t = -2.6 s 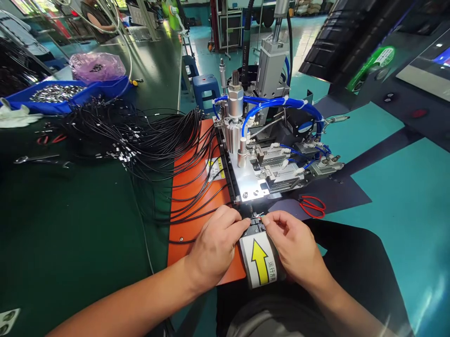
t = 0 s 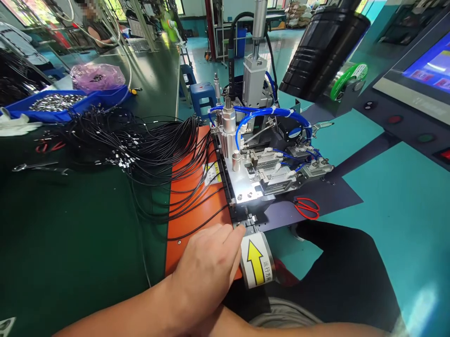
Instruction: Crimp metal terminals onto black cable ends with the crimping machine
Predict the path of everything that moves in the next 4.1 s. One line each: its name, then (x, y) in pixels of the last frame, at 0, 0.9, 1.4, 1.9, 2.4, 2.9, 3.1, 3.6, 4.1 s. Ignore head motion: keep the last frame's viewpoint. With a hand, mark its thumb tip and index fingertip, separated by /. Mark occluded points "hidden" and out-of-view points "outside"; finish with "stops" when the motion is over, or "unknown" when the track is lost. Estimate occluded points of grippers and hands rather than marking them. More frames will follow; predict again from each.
black cable: hidden (254, 266) (250, 264) (250, 264) (250, 274) stops
left hand: (237, 243)/(245, 237) (256, 246)/(261, 242) (249, 234)/(251, 236) (248, 236)/(255, 230) (255, 240)/(259, 237) (255, 240)/(259, 236) (255, 241)/(257, 242) (254, 238)/(258, 237) (253, 236)/(256, 236)

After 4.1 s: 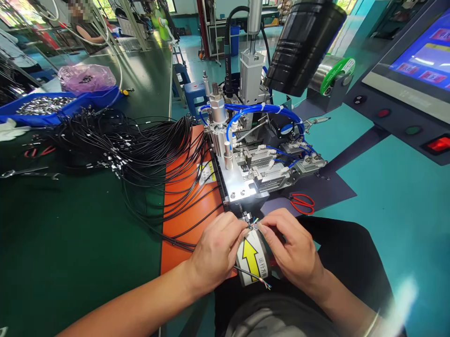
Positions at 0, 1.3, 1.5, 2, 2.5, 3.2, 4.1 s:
left hand: (247, 234)/(250, 233) (244, 234)/(248, 236) (244, 232)/(248, 229) (235, 227)/(244, 222) stops
right hand: (266, 230)/(261, 232) (257, 220)/(260, 229) (257, 216)/(259, 226) (254, 210)/(255, 220) (253, 210)/(254, 220) (257, 211)/(257, 219) (253, 215)/(250, 215)

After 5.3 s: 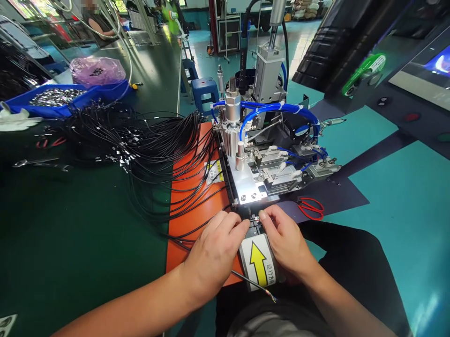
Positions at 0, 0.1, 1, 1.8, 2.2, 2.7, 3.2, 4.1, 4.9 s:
black cable: (188, 242) (188, 241) (204, 221) stops
black cable: (241, 276) (240, 275) (258, 268) (192, 249) stops
left hand: (239, 234)/(250, 228) (237, 234)/(246, 231) (250, 254)/(257, 243) (248, 235)/(249, 238) stops
right hand: (261, 213)/(262, 223) (261, 212)/(262, 224) (266, 276)/(270, 294) (270, 233)/(268, 224) (269, 236)/(265, 227) (271, 234)/(268, 225) (271, 239)/(265, 227) (270, 238)/(264, 228) (271, 234)/(269, 226)

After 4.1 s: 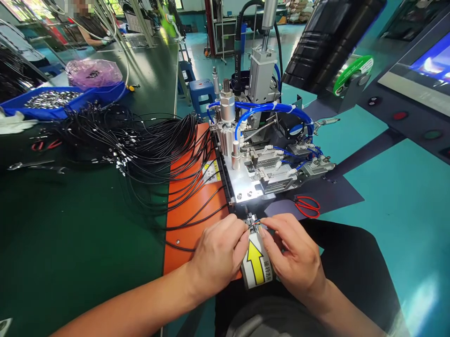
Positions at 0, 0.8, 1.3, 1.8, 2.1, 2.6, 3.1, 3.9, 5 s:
black cable: (190, 250) (189, 249) (190, 250) (190, 249) (190, 250) (187, 245) (186, 245) stops
left hand: (247, 232)/(246, 241) (246, 234)/(245, 239) (245, 234)/(244, 239) (246, 233)/(246, 238) (246, 233)/(246, 237) (241, 230)/(250, 224) (237, 229)/(249, 225) stops
right hand: (267, 235)/(260, 226) (267, 231)/(265, 224) (263, 232)/(259, 231) (262, 230)/(261, 231) (263, 216)/(263, 227) (261, 213)/(259, 221) (259, 213)/(258, 222) (259, 213)/(258, 221) (260, 217)/(260, 226)

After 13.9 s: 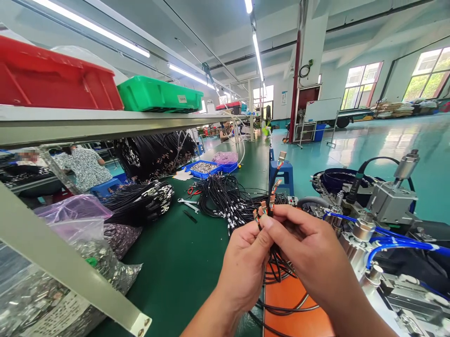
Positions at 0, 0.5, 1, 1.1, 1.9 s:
bunch of black cables with metal terminals: (266, 218) (271, 224) (315, 248) (319, 252) (325, 264)
left hand: (276, 222)/(292, 222) (281, 227)/(300, 251) (316, 255)/(305, 250) (319, 257)/(306, 252) (322, 263)/(319, 274)
right hand: (265, 219)/(259, 212) (273, 215)/(266, 207) (323, 237)/(318, 247) (329, 239)/(324, 251) (329, 249)/(332, 275)

